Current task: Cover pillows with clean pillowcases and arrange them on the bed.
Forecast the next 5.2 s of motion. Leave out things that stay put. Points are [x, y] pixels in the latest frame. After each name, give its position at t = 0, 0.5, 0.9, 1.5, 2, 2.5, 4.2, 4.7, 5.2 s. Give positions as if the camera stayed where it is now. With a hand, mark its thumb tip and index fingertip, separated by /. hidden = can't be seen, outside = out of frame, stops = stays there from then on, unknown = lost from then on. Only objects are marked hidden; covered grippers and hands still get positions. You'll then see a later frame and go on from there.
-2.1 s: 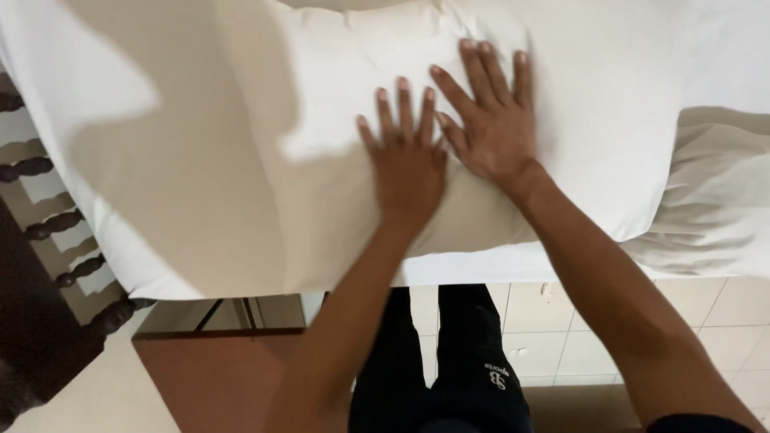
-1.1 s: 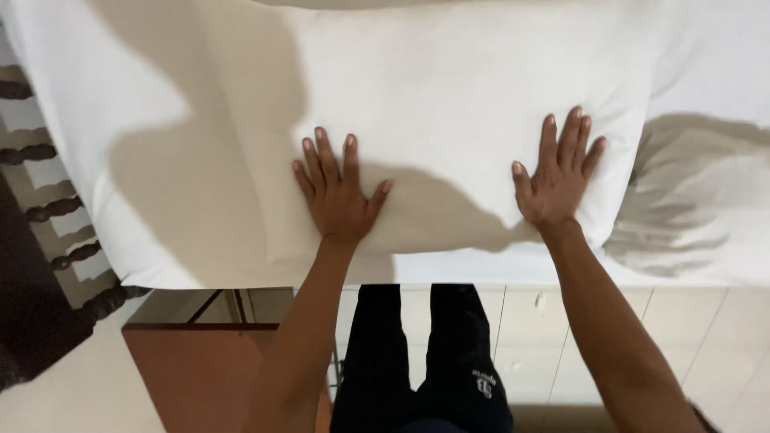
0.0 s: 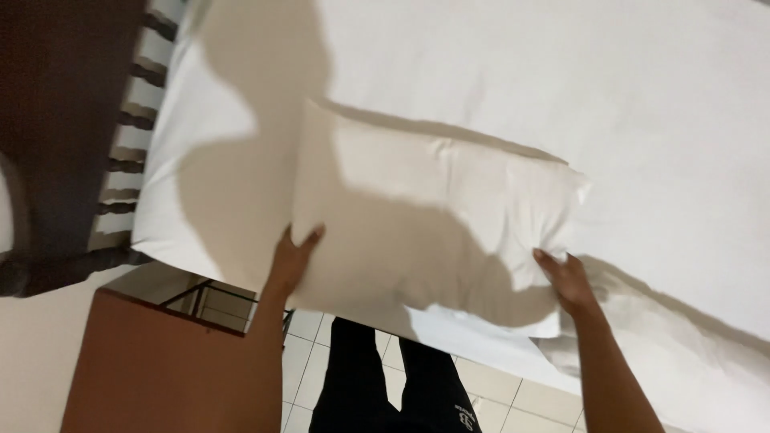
white rectangular pillow: [433, 223] [342, 78] [262, 1] [312, 13] [312, 7] outside outside stops
white cylindrical bolster: [680, 361] [680, 361] [680, 361] [680, 361] [680, 361] [680, 361] [680, 361] [680, 361] outside
left hand: [322, 226]/[293, 227] [283, 183]/[286, 192] [264, 126]/[275, 146] [244, 97]/[245, 115] [240, 99]/[248, 112] [218, 118]/[245, 135] [454, 339]/[431, 337] [626, 291]/[568, 281] [580, 302]/[532, 287]
right hand: [537, 250]/[542, 252] [485, 34]/[493, 35] outside outside outside outside outside outside outside

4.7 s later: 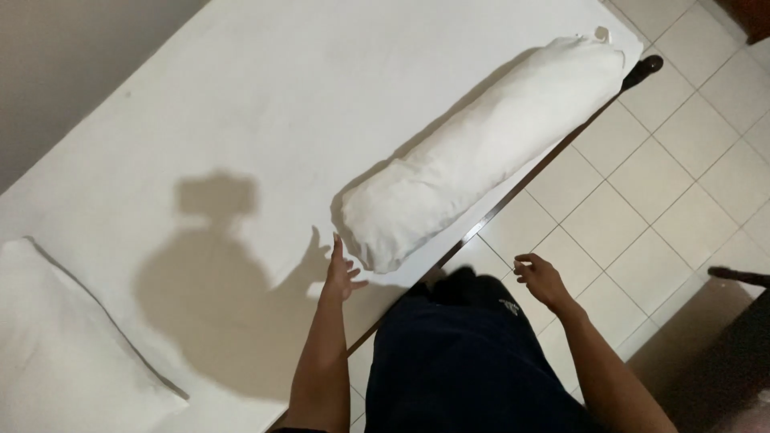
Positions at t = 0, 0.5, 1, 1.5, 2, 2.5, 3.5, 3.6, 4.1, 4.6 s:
white cylindrical bolster: [481, 150] [471, 132] [444, 156] [436, 189] [342, 230] [219, 253] [107, 184] [83, 188] [43, 191] [62, 187]
left hand: [335, 236]/[340, 252] [354, 253]/[349, 268] [348, 259]/[354, 267] [346, 250]/[351, 254] [267, 289]/[274, 295] [234, 268]/[207, 280] [88, 245]/[101, 252] [91, 242]/[101, 253] [123, 240]/[114, 238] [138, 237]/[109, 231]
right hand: [519, 262]/[518, 258] [509, 138]/[532, 109] [527, 97]/[543, 90] [548, 145]/[545, 131] [468, 150]/[481, 147] [347, 166]/[359, 166] [285, 105]/[295, 84] [236, 121]/[243, 98] [214, 153]/[234, 162] [224, 150]/[228, 136]

